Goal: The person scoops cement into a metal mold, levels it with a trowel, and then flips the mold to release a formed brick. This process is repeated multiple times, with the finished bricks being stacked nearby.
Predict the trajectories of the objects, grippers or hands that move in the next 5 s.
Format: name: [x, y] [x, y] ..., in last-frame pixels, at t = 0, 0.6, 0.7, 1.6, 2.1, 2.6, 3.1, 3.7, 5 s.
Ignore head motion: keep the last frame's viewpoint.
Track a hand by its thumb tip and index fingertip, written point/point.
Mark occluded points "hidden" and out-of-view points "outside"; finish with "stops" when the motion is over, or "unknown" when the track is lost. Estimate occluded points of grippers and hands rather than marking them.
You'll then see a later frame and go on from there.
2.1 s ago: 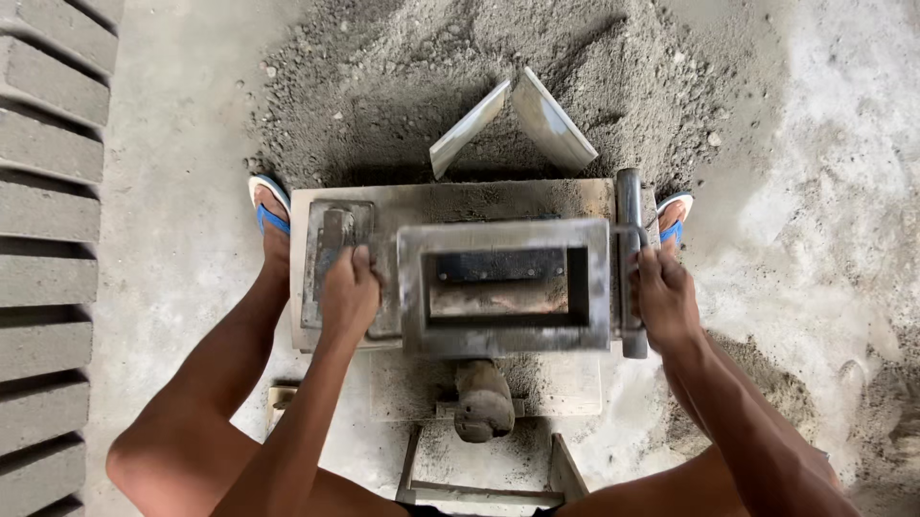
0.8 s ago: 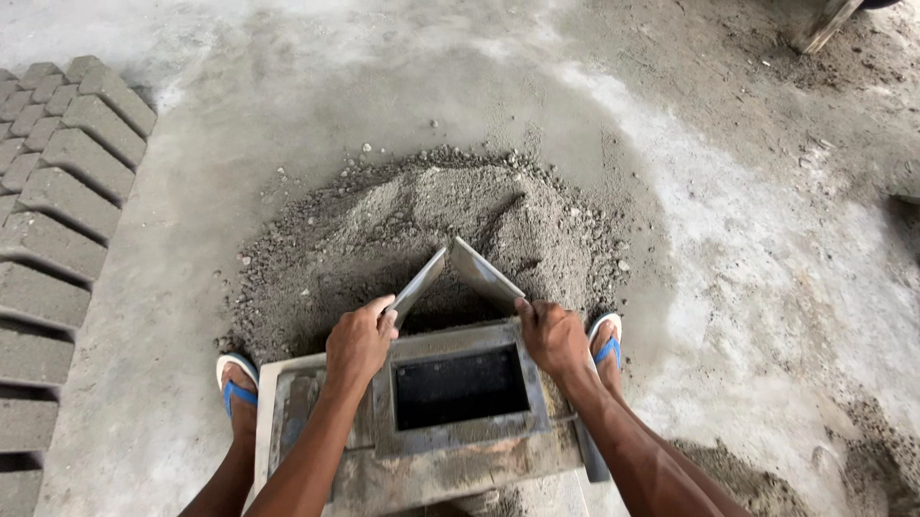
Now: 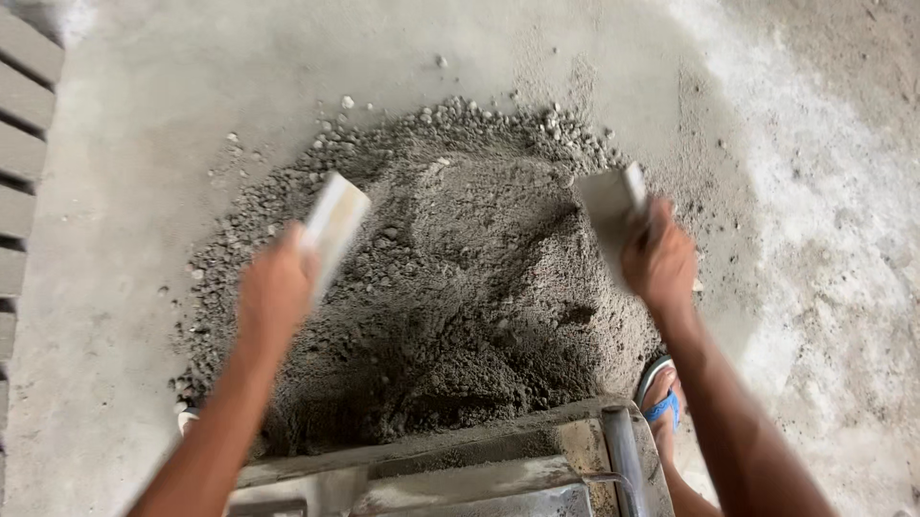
worn flat scraper board: [332, 233] [418, 291] [397, 318] [369, 335] [380, 419] [419, 432] [405, 449] [360, 328] outside
worn flat scraper board: [612, 215] [493, 279] [504, 289] [546, 296] [606, 426] [484, 501] outside [435, 383] outside
left hand: [313, 260]/[304, 248] [401, 335]/[401, 327] [383, 361]/[378, 360] [371, 409]/[366, 382] outside/[368, 491] [390, 489]/[386, 446] outside/[378, 506] [340, 377]/[338, 351] outside
right hand: [646, 222]/[646, 215] [506, 310]/[500, 296] [522, 330]/[518, 325] [542, 344]/[532, 342] [588, 511]/outside outside outside [461, 393]/[455, 380] outside

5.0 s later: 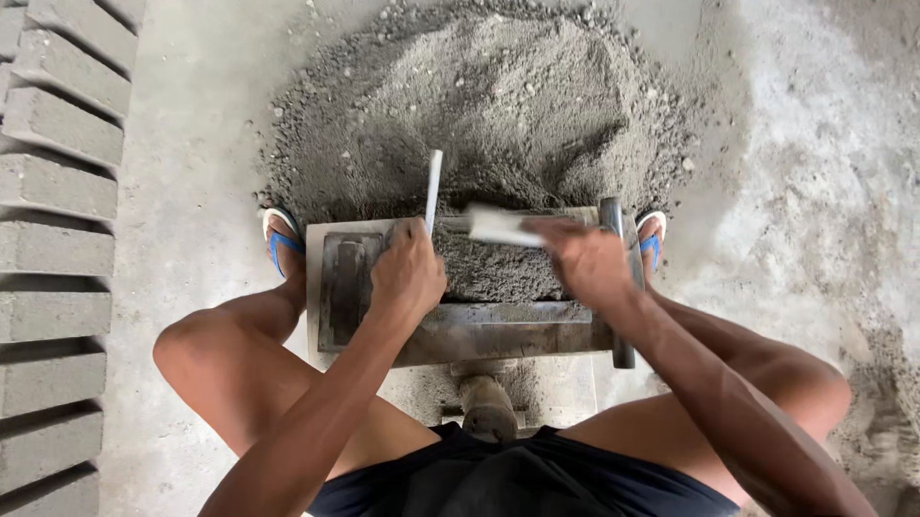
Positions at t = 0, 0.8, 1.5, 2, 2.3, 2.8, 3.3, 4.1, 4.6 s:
worn flat scraper board: [433, 194] [519, 226] [368, 204] [455, 176] [388, 177] [430, 188] [471, 232] [374, 242] [463, 128]
worn flat scraper board: [506, 227] [534, 356] [571, 183] [542, 178] [471, 189] [477, 231] [538, 235] [644, 295] [554, 121]
left hand: [431, 262]/[420, 239] [476, 239]/[503, 229] [383, 259]/[355, 235] [438, 170]/[429, 195] [382, 192]/[379, 216] [440, 252]/[417, 232] [484, 310]/[462, 284] [360, 284]/[357, 258] [449, 147]/[448, 137]
right hand: [550, 243]/[556, 261] [564, 336]/[560, 343] [623, 213]/[601, 205] [554, 174]/[559, 182] [487, 183]/[481, 175] [531, 224]/[505, 213] [568, 312]/[557, 262] [657, 330]/[663, 342] [567, 147]/[570, 142]

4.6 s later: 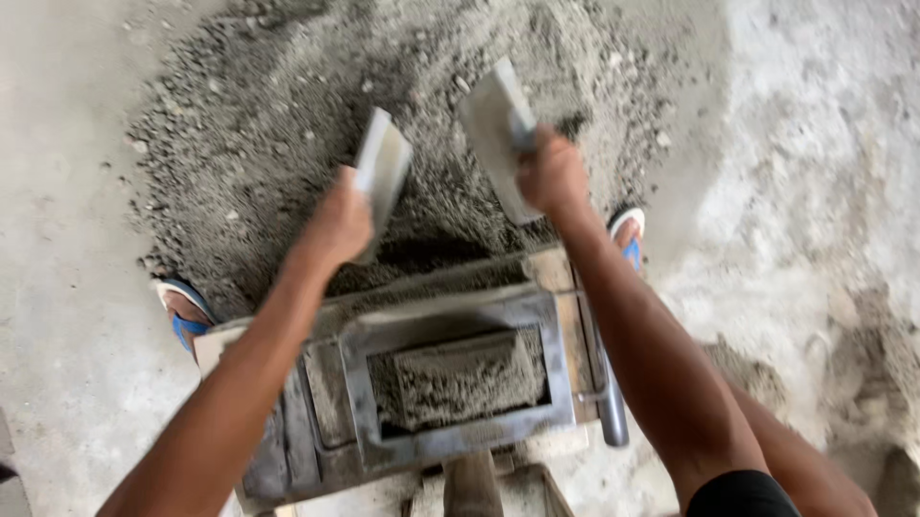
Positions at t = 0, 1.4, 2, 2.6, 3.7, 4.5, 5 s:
worn flat scraper board: [381, 175] [388, 198] stops
worn flat scraper board: [500, 136] [497, 165] stops
steel cylindrical rod: [604, 366] [604, 366] [604, 366] [604, 366] outside [539, 487] [550, 476]
wooden press block with handle: outside outside outside [359, 477] [479, 364] [471, 367] [467, 374]
left hand: [363, 217]/[361, 197] outside outside outside/[367, 514] [559, 413]/[530, 360] [441, 460]/[417, 376] [435, 464]/[406, 382]
right hand: [522, 174]/[525, 166] outside outside [653, 340]/[658, 328] outside/[841, 469] [514, 501]/[512, 497] [521, 498]/outside

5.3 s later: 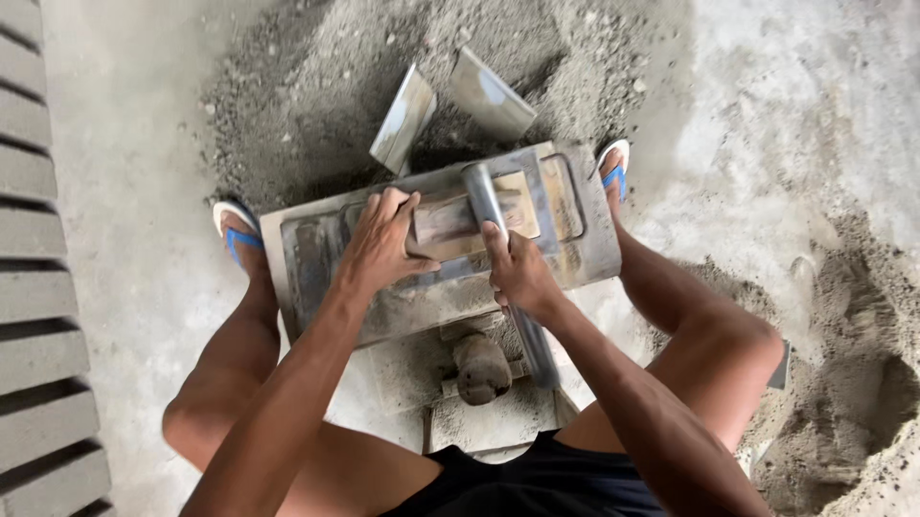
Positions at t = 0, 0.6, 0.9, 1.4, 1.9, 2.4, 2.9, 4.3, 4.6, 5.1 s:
steel cylindrical rod: [509, 270] [586, 227] [554, 187] [554, 175] stops
wooden press block with handle: [463, 215] [473, 196] [472, 206] [460, 195] [71, 489] [246, 508] hidden hidden hidden hidden
grey flat metal trowel plate: [778, 365] [778, 365] [778, 365] [778, 365] hidden hidden hidden [643, 392] [675, 380] [841, 363]
left hand: [439, 270]/[415, 201] [503, 232]/[488, 175] [502, 241]/[484, 196] [482, 205]/[472, 165] [160, 449]/[102, 433] [268, 445]/[235, 443] [393, 254]/[364, 218] [840, 345]/[797, 330] [865, 335]/[823, 320] [849, 273]/[825, 254]
right hand: [491, 232]/[495, 265] [558, 215]/[565, 243] [561, 196]/[549, 193] [522, 198]/[502, 175] [134, 450]/[115, 426] [202, 470]/[168, 447] [492, 193]/[515, 156] [665, 397]/[657, 410] [698, 379]/[688, 400] [841, 377]/[857, 388]

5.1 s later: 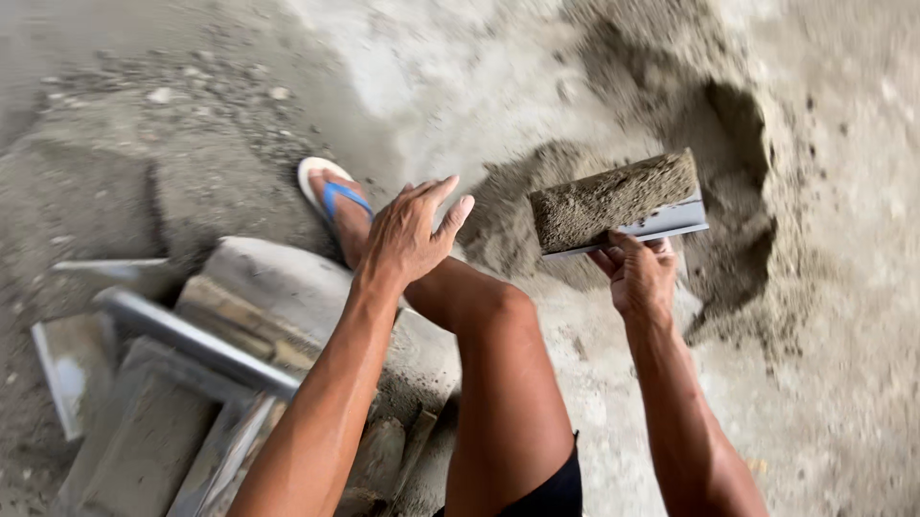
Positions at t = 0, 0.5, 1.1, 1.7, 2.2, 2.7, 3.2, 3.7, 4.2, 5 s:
grey flat metal trowel plate: [618, 205] [166, 428] outside [85, 512] [97, 392] outside outside outside [94, 356] [68, 442]
left hand: [466, 206]/[458, 184] outside outside outside outside outside outside outside outside outside
right hand: [611, 238]/[631, 233] [257, 393]/[260, 380] [107, 364]/[96, 355] [150, 457]/[145, 381] [159, 352]/[167, 319] [94, 446]/[77, 411] [91, 508]/[118, 467] [121, 512]/[113, 435] [153, 341]/[165, 298] [122, 427]/[150, 387]

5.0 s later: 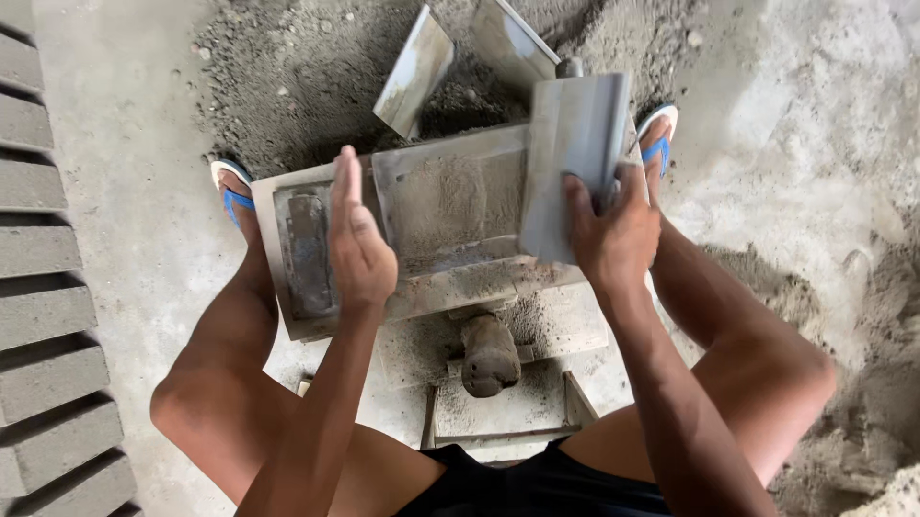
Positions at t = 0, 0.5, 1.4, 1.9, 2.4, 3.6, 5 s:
steel cylindrical rod: [571, 72] [571, 72] [571, 72] [571, 72] [571, 72] [593, 182] [550, 242]
grey flat metal trowel plate: [572, 165] [565, 195] [770, 189] [853, 349] [827, 353] stops
dark metal press plate with handle: [306, 251] [306, 251] [306, 251] [306, 251] [306, 251] [436, 208] [484, 197]
left hand: [353, 216]/[350, 162] [421, 200]/[414, 158] [620, 187]/[620, 187] [811, 289]/[843, 285] [747, 205]/[747, 197] [465, 236]/[430, 194] [507, 254]/[473, 166]
right hand: [573, 186]/[613, 182] [569, 215]/[616, 177] [771, 229]/[815, 171] [873, 352]/[842, 354] [770, 238]/[758, 219] [622, 203]/[613, 215] [529, 237]/[532, 228]

